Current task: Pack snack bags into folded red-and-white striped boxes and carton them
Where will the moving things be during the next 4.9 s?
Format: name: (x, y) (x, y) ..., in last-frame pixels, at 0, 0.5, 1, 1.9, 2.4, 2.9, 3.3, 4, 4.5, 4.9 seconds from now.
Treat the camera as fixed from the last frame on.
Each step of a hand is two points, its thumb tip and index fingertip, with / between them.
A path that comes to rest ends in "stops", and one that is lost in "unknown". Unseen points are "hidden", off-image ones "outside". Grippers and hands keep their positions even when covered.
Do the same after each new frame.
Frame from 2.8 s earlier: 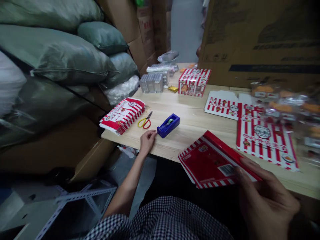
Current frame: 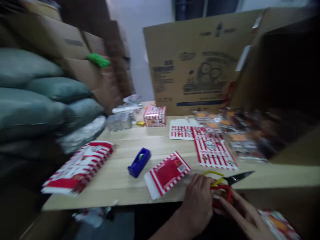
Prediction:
red-and-white striped box: (168, 174) (168, 174) (168, 174) (168, 174) (168, 174) (168, 174) (168, 174) (168, 174) (170, 180) (174, 192)
scissors with yellow and red handles: (225, 182) (118, 133) (110, 138) stops
blue tape dispenser: (139, 162) (139, 162) (139, 162) (127, 163) stops
clear plastic snack bag: (212, 127) (212, 127) (212, 127) (212, 127) (213, 128) (204, 127) (200, 129) (129, 179) (121, 206) (131, 200)
left hand: (210, 193)/(217, 187) (116, 139)/(119, 139) (115, 128)/(113, 128) (129, 167)/(117, 155) unknown

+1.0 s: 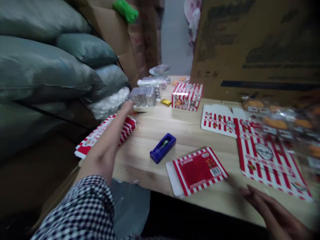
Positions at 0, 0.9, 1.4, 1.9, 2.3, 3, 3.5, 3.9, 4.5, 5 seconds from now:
red-and-white striped box: (197, 171) (197, 171) (197, 171) (197, 171) (197, 171) (197, 171) (200, 179) (204, 196) (205, 197) (198, 195)
blue tape dispenser: (163, 148) (151, 144) stops
clear plastic snack bag: (274, 127) (274, 127) (279, 127) (261, 122) (255, 124) (155, 167) (144, 186) (153, 182) (159, 180) (146, 169)
left hand: (141, 102)/(139, 102) (154, 151)/(142, 134) unknown

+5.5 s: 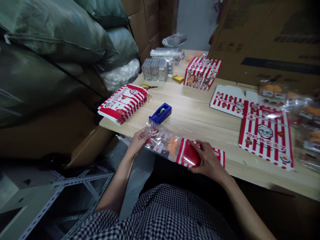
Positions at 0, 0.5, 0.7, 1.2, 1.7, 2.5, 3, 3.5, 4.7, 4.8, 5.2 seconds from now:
red-and-white striped box: (200, 155) (202, 155) (201, 155) (201, 154) (201, 154) (206, 153) (206, 153) (205, 151) (228, 166) (224, 169) (208, 177)
clear plastic snack bag: (163, 142) (166, 143) (165, 142) (165, 141) (165, 141) (171, 141) (171, 141) (177, 136) hidden hidden hidden
left hand: (153, 134)/(151, 126) (157, 140)/(157, 131) (157, 138)/(157, 127) (160, 137)/(162, 130) (161, 138)/(166, 130) (168, 139)/(172, 128) (166, 139)/(174, 130) (179, 137)/(177, 127) (210, 165)/(223, 159) (207, 171)/(220, 161) (195, 188)/(199, 164)
right hand: (191, 166)/(190, 142) (191, 165)/(191, 141) (191, 165)/(190, 141) (190, 164)/(191, 141) (191, 164)/(192, 141) (195, 161)/(196, 138) (196, 163)/(194, 140) (194, 160)/(195, 137) (232, 178)/(249, 150) (244, 183)/(243, 158) (224, 206)/(224, 183)

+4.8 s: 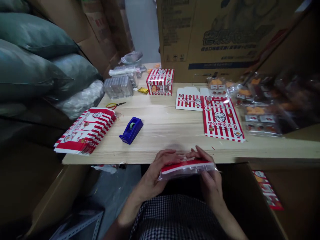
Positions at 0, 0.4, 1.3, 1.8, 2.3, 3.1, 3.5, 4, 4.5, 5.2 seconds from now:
red-and-white striped box: (186, 167) (180, 178) (181, 167) (183, 204) (180, 197) (176, 189) (176, 188) (175, 186) (175, 186) (176, 189)
clear plastic snack bag: hidden hidden hidden (178, 167) (179, 170) (173, 173) (173, 173) (172, 174) (174, 172) (175, 170)
left hand: (173, 175)/(179, 161) (168, 196)/(169, 169) (170, 176)/(175, 169) (169, 166)/(169, 165) (172, 178)/(171, 166) (164, 180)/(166, 171) (157, 171)/(162, 165) (163, 171)/(166, 170) (165, 171)/(166, 167) (165, 170)/(168, 163)
right hand: (202, 173)/(200, 150) (198, 201)/(193, 178) (195, 182)/(190, 172) (186, 164)/(185, 163) (192, 176)/(190, 166) (185, 176)/(181, 177) (184, 176)/(184, 179) (183, 174)/(184, 180) (191, 167)/(186, 162) (189, 169)/(185, 164)

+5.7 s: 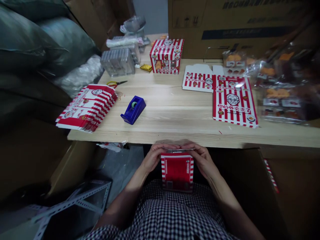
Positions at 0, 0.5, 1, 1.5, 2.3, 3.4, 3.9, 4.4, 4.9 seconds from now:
left hand: (168, 152)/(175, 148) (167, 151)/(172, 146) (170, 151)/(175, 145) (172, 145)/(177, 142) (178, 148)/(179, 148) (172, 158)/(181, 151) (176, 158)/(184, 152) (169, 154)/(172, 152) (125, 112)/(123, 115)
right hand: (187, 150)/(185, 149) (190, 151)/(183, 145) (192, 154)/(185, 149) (187, 146)/(183, 142) (186, 149)/(182, 147) (192, 161)/(184, 151) (191, 162)/(183, 151) (184, 157)/(177, 151) (185, 157)/(178, 153)

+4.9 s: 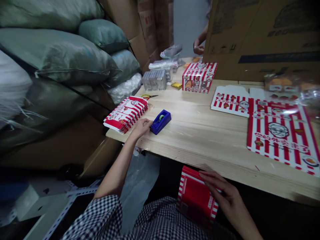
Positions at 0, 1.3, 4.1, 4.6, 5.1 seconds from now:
red-and-white striped box: (198, 197) (197, 184) outside hidden hidden
red-and-white striped box: hidden hidden hidden (123, 112) (152, 122)
left hand: (154, 122)/(152, 124) (197, 176)/(191, 155) unknown

